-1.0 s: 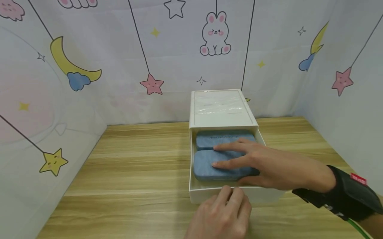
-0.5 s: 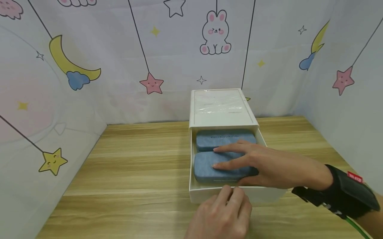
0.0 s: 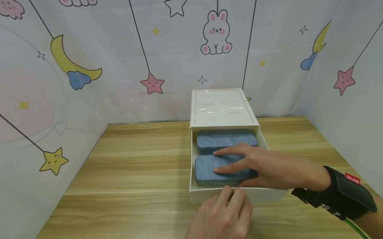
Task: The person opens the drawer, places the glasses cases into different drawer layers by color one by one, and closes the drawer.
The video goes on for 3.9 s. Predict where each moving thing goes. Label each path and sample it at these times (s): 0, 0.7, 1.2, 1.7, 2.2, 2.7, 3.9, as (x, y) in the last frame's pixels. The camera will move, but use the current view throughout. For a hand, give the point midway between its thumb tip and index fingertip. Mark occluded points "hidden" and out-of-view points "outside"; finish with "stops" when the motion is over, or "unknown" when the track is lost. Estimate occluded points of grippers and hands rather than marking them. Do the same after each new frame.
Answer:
left hand: (239, 195) (238, 195) (240, 193) (240, 193) (236, 195) (236, 197) (233, 190)
right hand: (224, 180) (224, 182) (236, 168) (266, 177) (261, 147) (267, 182) (265, 177)

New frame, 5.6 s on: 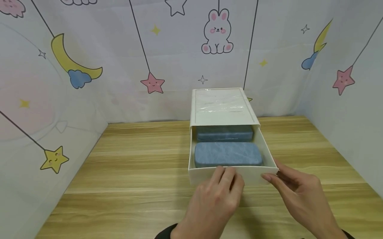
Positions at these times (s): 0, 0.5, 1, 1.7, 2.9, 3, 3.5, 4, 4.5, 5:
white plastic drawer: (230, 156) (230, 153) (229, 150) (228, 147) (227, 142) (227, 142) (227, 140) (226, 139) (226, 138) hidden
left hand: (230, 178) (227, 174) (227, 169) (226, 165) (224, 157) (223, 156) (224, 153) (224, 149) (224, 147) unknown
right hand: (261, 166) (260, 161) (258, 157) (257, 151) (254, 142) (254, 141) (253, 139) (252, 136) (251, 135) unknown

